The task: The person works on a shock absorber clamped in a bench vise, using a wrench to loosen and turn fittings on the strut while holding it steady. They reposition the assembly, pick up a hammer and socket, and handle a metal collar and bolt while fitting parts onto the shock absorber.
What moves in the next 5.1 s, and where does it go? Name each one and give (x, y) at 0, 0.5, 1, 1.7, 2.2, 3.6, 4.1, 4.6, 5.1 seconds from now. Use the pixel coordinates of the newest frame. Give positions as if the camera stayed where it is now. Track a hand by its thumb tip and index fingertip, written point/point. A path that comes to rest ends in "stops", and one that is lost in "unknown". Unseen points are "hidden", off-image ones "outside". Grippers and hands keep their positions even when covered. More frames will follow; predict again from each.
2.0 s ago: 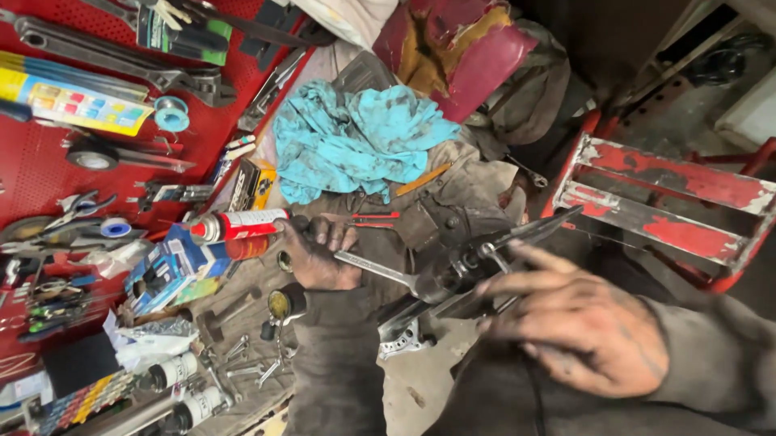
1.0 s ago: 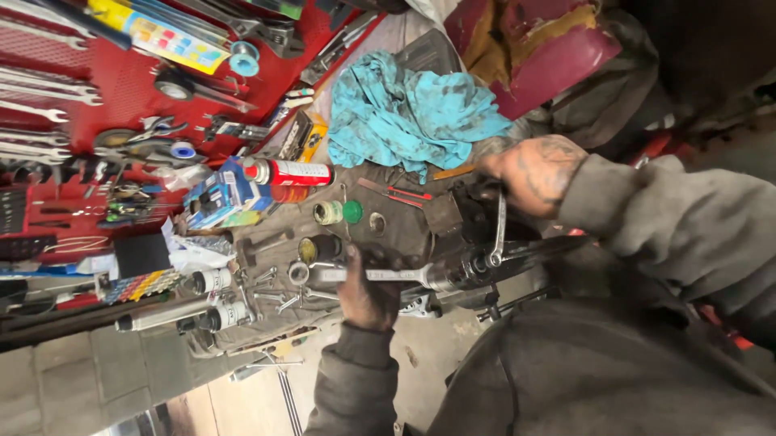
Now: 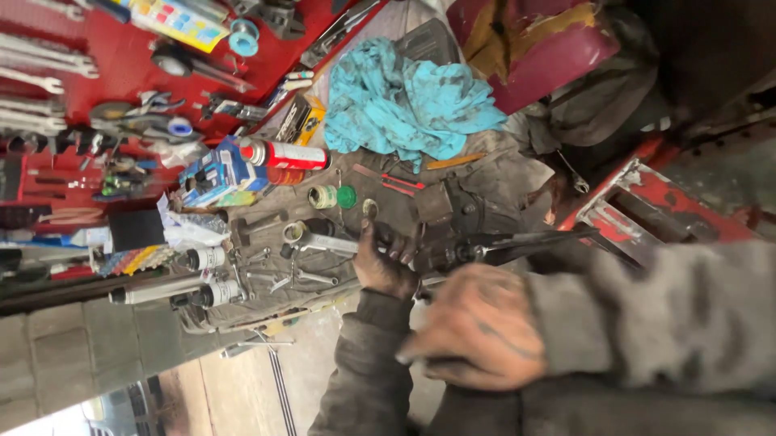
large silver combination wrench: (352, 248) (339, 234) (362, 197) (383, 176) (379, 179) (385, 177) (378, 180) (376, 192) (413, 233)
small silver wrench: (478, 260) hidden hidden hidden (571, 195) (523, 220) (548, 194) hidden hidden
left hand: (367, 221)/(384, 242) (348, 212)/(361, 226) (371, 188)/(385, 198) (394, 169)/(412, 187) (390, 173)/(403, 187) (392, 170)/(410, 181) (384, 173)/(401, 178) (382, 220)/(388, 214) (408, 253)/(399, 236)
right hand: (440, 377)/(413, 356) (444, 332)/(410, 286) (546, 193)/(542, 164) (382, 158)/(400, 180) (568, 216)/(579, 198) (532, 253)/(539, 223) (547, 214)/(554, 198) (520, 193)/(520, 196) (500, 194)/(507, 198)

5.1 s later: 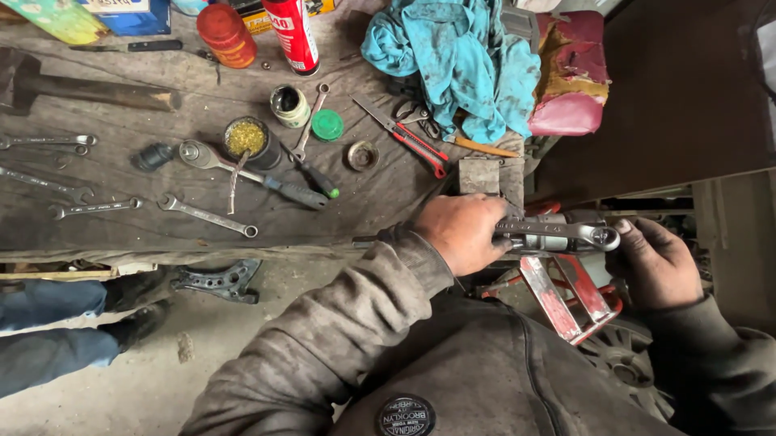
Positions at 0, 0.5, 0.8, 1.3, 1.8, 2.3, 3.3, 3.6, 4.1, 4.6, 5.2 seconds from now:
large silver combination wrench: (533, 228) (534, 227) (531, 229) (540, 250) (543, 239) (540, 237) (403, 157) (383, 172) (386, 181) (372, 193) (373, 185)
left hand: (506, 247)/(496, 223) (506, 247)/(490, 229) (503, 248)/(492, 225) (508, 250)/(508, 224) (510, 249)/(500, 232) (511, 248)/(500, 231) (413, 183)/(393, 169) (384, 190)/(368, 173) (382, 200)/(373, 182) (373, 209)/(361, 193) (370, 194)/(363, 180)
right hand: (625, 226)/(609, 231) (622, 237)/(616, 229) (643, 249)/(621, 230) (619, 249)/(615, 232) (613, 258)/(615, 227) (624, 239)/(608, 250) (623, 236)/(619, 244) (619, 237)/(616, 243) (622, 238)/(618, 248) (628, 241)/(620, 248) (620, 244)/(616, 263)

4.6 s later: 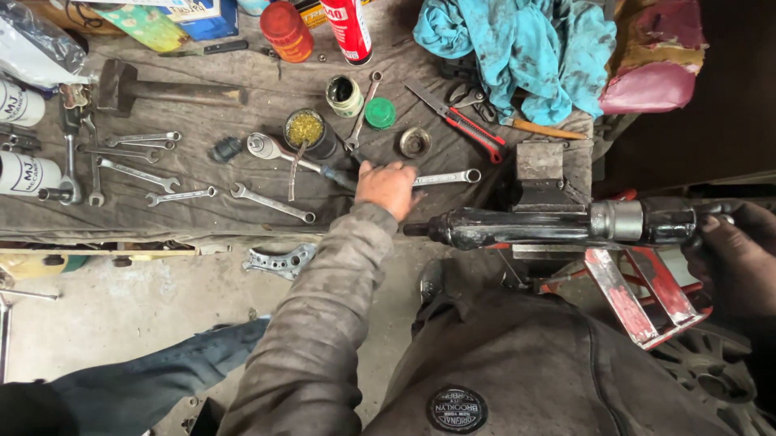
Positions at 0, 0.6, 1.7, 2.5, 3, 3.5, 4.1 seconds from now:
large silver combination wrench: (420, 180) (420, 172) (439, 162) stops
small silver wrench: hidden hidden hidden hidden (762, 317) (720, 332) hidden
large silver socket: (616, 222) (616, 222) (589, 215) (466, 181) (448, 187) (440, 195) (440, 195)
left hand: (421, 196)/(408, 181) (417, 181)/(410, 168) (591, 245)/(570, 209) (492, 198)/(470, 162) (456, 207)/(444, 178) (432, 189)/(436, 186) (555, 237)/(551, 188)
right hand: (708, 222)/(699, 230) (700, 227)/(696, 249) (750, 221)/(739, 217) unknown

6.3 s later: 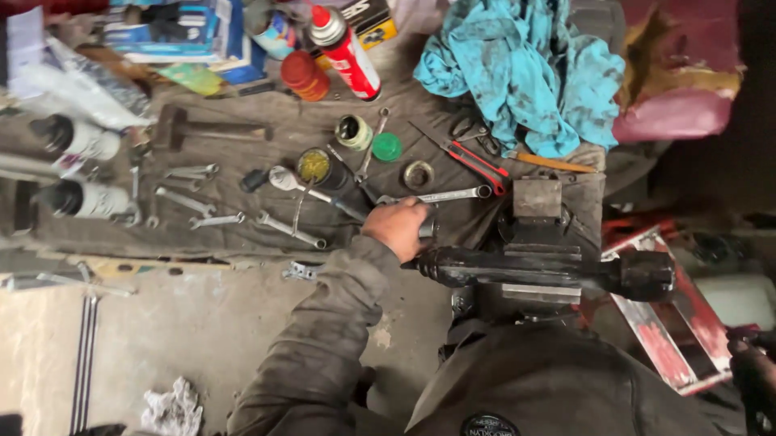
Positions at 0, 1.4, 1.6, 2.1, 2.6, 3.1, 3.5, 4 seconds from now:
large silver socket: (424, 223) (684, 345) (717, 290) (686, 269) (714, 269) (717, 277) (719, 284) (720, 285)
long dark bolt: hidden hidden hidden hidden hidden outside outside (771, 289)
left hand: (426, 245)/(425, 215) (628, 377)/(638, 308) (616, 321)/(615, 256) (575, 297)/(565, 246) (701, 323)/(714, 236) (711, 310)/(719, 249) (706, 317)/(711, 258) (713, 320)/(725, 255)

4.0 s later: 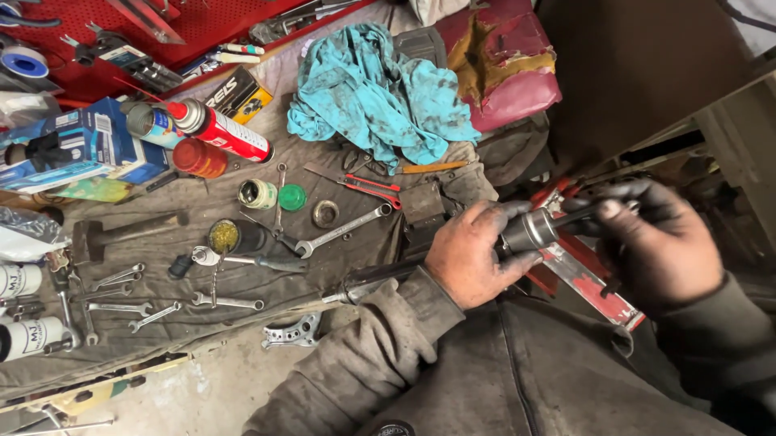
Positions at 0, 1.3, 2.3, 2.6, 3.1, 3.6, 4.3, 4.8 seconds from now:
large silver socket: (531, 230) (537, 230) (590, 227) (588, 233) (593, 233) (622, 276) (462, 329) (485, 310)
long dark bolt: (582, 216) (566, 223) (609, 222) (619, 214) (620, 226) (584, 233) (548, 250) (525, 302)
left hand: (536, 261)/(525, 205) (437, 264)/(428, 235) (602, 255)/(590, 207) (596, 255)/(588, 212) (600, 257)/(589, 209) (622, 295)/(618, 249) (480, 347)/(445, 306) (485, 355)/(470, 277)
right hand: (616, 206)/(612, 201) (580, 235)/(565, 210) (628, 228)/(613, 212) (675, 206)/(667, 197) (647, 212)/(634, 209) (626, 245)/(609, 235) (582, 262)/(577, 249) (512, 338)/(490, 283)

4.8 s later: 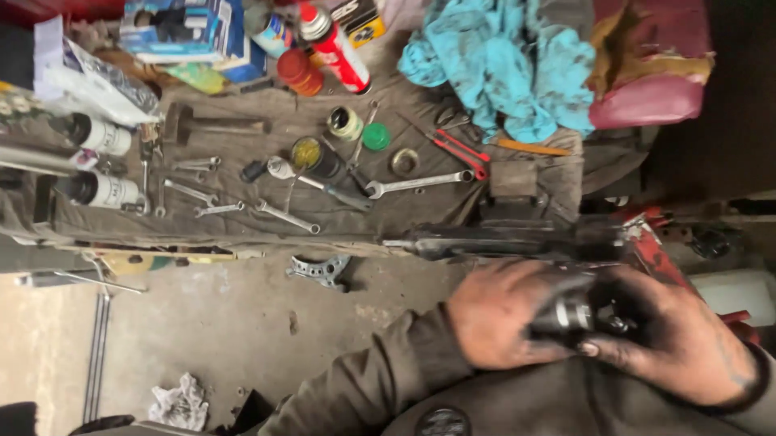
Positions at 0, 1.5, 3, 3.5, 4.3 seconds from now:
large silver socket: (572, 314) (634, 327) (615, 359) (602, 356) (619, 363)
long dark bolt: (616, 322) (694, 354) (655, 354) (648, 354) (659, 370)
left hand: (562, 358)/(580, 274) (435, 171)/(419, 153) (588, 331)/(600, 314) (516, 298)/(522, 288) (496, 245)/(500, 239)
right hand: (587, 353)/(579, 289) (659, 362)/(660, 310) (684, 328)/(655, 318) (630, 393)/(619, 318) (648, 400)/(642, 337)

